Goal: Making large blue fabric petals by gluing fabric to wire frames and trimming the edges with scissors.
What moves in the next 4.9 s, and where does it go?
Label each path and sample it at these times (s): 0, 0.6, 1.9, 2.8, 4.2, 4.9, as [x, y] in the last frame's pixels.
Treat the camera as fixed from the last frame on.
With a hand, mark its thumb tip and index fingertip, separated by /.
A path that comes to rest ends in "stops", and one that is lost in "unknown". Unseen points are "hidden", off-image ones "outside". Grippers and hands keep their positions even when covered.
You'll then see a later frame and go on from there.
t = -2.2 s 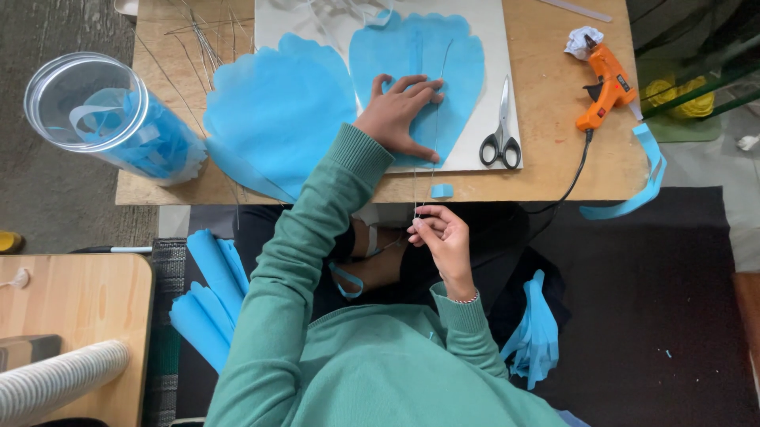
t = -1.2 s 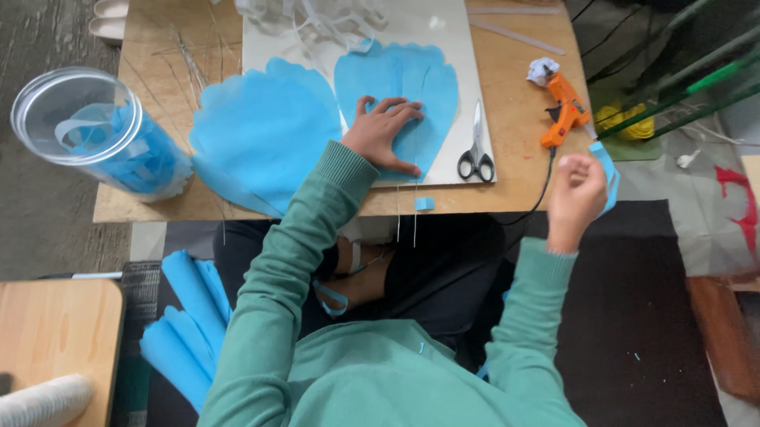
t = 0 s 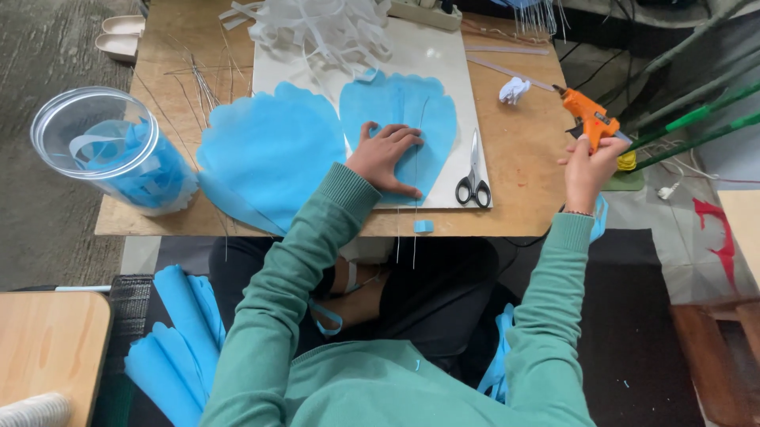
orange hot glue gun: [590, 116] [584, 111] [600, 88] [478, 91] stops
right hand: [588, 138]/[599, 144] [589, 126]/[582, 123] [589, 110]/[614, 90] [476, 104]/[488, 90] [471, 103]/[484, 90] [470, 105]/[482, 93]

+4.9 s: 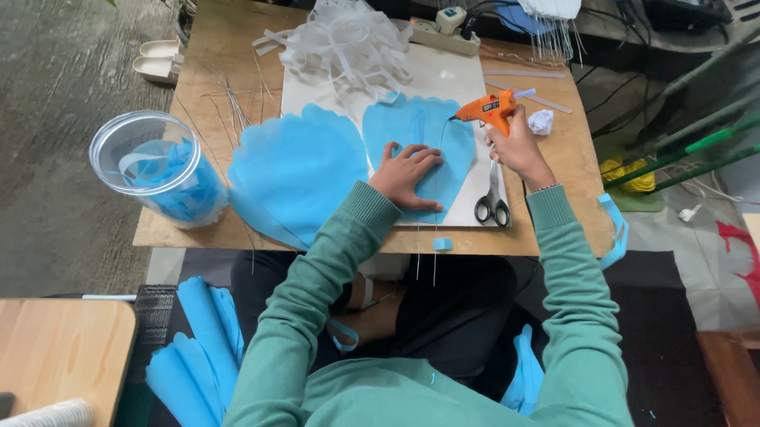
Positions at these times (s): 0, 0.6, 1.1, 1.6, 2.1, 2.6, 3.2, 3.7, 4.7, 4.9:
orange hot glue gun: [490, 110] [490, 111] [492, 110] [497, 113] [605, 119] [565, 147] [564, 157] stops
long blue fabric strip: [621, 240] [621, 240] [621, 240] [621, 240] [621, 240] [621, 240] [606, 202] [614, 237] [471, 260] [483, 253]
left hand: [442, 207]/[439, 163] [443, 207]/[439, 164] [441, 208]/[439, 164] [440, 210]/[440, 159] [434, 211]/[432, 153] [436, 212]/[436, 153] [440, 190]/[438, 154] [442, 193]/[439, 158] [484, 189]/[495, 202] [471, 248]/[451, 277]
right hand: [488, 126]/[500, 114] [486, 129]/[498, 117] [488, 127]/[501, 116] [492, 126]/[502, 118] [610, 125]/[601, 128] [564, 147]/[562, 170] [608, 190]/[625, 178] [600, 202]/[597, 195] [472, 288]/[465, 286] [517, 252]/[497, 228]

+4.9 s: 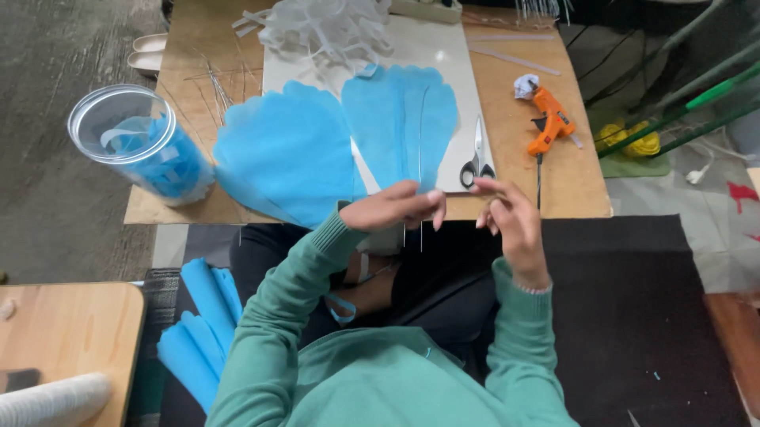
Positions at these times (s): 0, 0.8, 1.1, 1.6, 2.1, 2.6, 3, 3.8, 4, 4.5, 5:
long blue fabric strip: [451, 193] [451, 196] [452, 173] [410, 95] [405, 99] [413, 105] [418, 107] [417, 114] [416, 114] [413, 121] [417, 127]
left hand: [445, 193]/[427, 225] [430, 229]/[448, 232] [416, 220]/[414, 218] [376, 118]/[382, 107] [382, 117]/[373, 100] [391, 131]/[382, 116] [403, 142]/[395, 127] [403, 155]/[395, 140] [405, 156]/[396, 140] [408, 157]/[400, 144] [409, 169]/[406, 152]
right hand: [497, 200]/[478, 179] [478, 148]/[478, 150] [493, 116]/[497, 114] [443, 65]/[445, 61] [427, 80]/[430, 76] [429, 81]/[432, 78] [432, 80]/[440, 71] [427, 82]/[432, 73] [425, 81]/[428, 75] stops

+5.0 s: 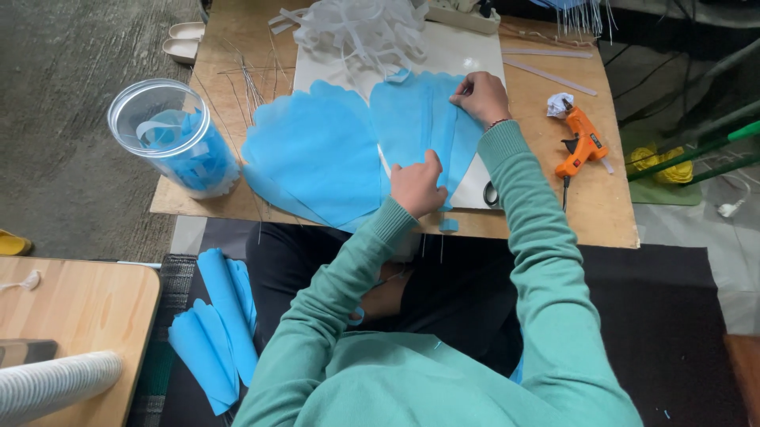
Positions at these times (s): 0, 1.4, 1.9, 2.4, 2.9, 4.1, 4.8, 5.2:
orange hot glue gun: [583, 139] [583, 139] [583, 139] [583, 139] [583, 139] [605, 131] [632, 120] [637, 118]
long blue fabric strip: [446, 148] [449, 156] [484, 98] [500, 33] [483, 58] [492, 53] stops
left hand: [433, 188]/[432, 171] [424, 184]/[428, 148] [441, 200]/[435, 149] [446, 221]/[454, 205] [457, 132]/[472, 93] [465, 131]/[467, 90] stops
right hand: [451, 99]/[457, 97] [446, 192]/[449, 170] [496, 105]/[497, 90] outside [501, 26]/[506, 16] [590, 144]/[604, 155] [617, 136]/[640, 141] [624, 137]/[654, 136]

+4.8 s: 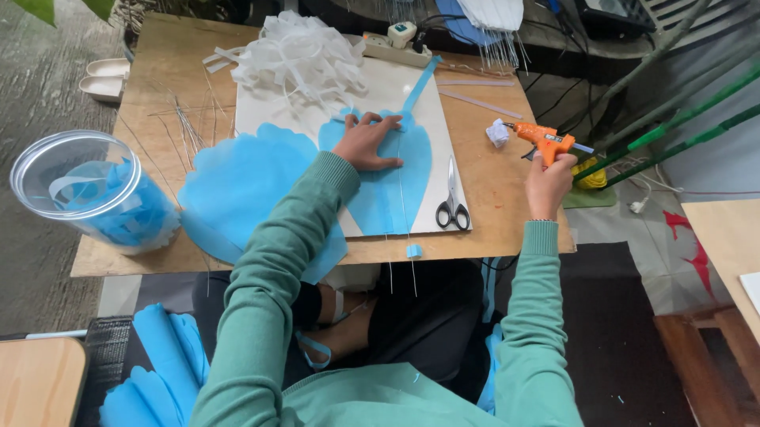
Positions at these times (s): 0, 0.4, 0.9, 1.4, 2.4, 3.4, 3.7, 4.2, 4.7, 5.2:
orange hot glue gun: [546, 140] [550, 138] [566, 122] [450, 129] [435, 130] [439, 142] [439, 147] [441, 156] [441, 163] [442, 172]
left hand: [403, 163]/[401, 119] [402, 162]/[400, 118] [402, 164]/[400, 117] [404, 168]/[403, 113] [403, 167]/[403, 111] [405, 179]/[403, 114] [406, 181]/[403, 113] [405, 183]/[403, 115] [402, 187]/[403, 115] [395, 154]/[401, 121]
right hand: [537, 153]/[556, 157] [542, 154]/[567, 152] [557, 140]/[574, 126] [450, 146]/[464, 132] [439, 149]/[452, 135] [441, 161]/[454, 147] [441, 166]/[453, 152] [444, 176]/[454, 158] [444, 184]/[455, 166] [446, 194]/[455, 173]

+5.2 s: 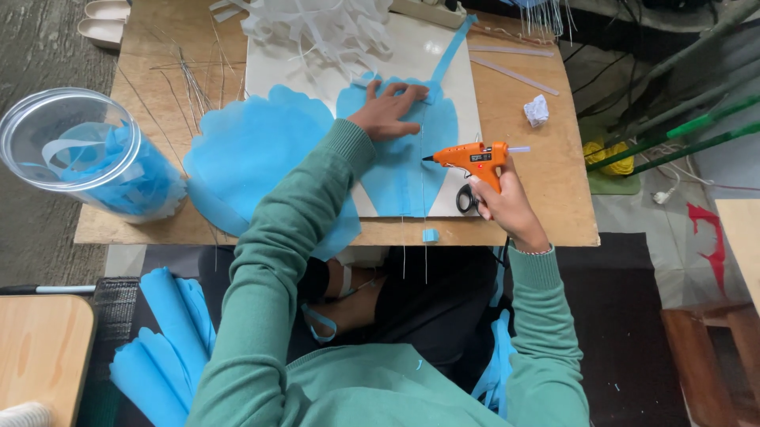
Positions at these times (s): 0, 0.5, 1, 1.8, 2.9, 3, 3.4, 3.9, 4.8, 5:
orange hot glue gun: [476, 158] [477, 156] [470, 160] [481, 159] [473, 162] [473, 163] [540, 135] [556, 138] [554, 144] [554, 144]
left hand: [418, 129]/[427, 91] [407, 129]/[425, 92] [408, 130]/[424, 90] [427, 180]/[433, 88] [422, 186]/[434, 92] [422, 185]/[434, 93] [430, 170]/[435, 91] [427, 131]/[432, 88] [412, 122]/[426, 70] [410, 121]/[426, 69]
right hand: [472, 178]/[485, 156] [475, 174]/[482, 152] [469, 178]/[476, 159] [478, 177]/[484, 158] [469, 182]/[480, 156] [470, 182]/[479, 161] [532, 148]/[522, 172] [551, 145]/[560, 166] [435, 64]/[445, 75] [439, 57]/[450, 57]

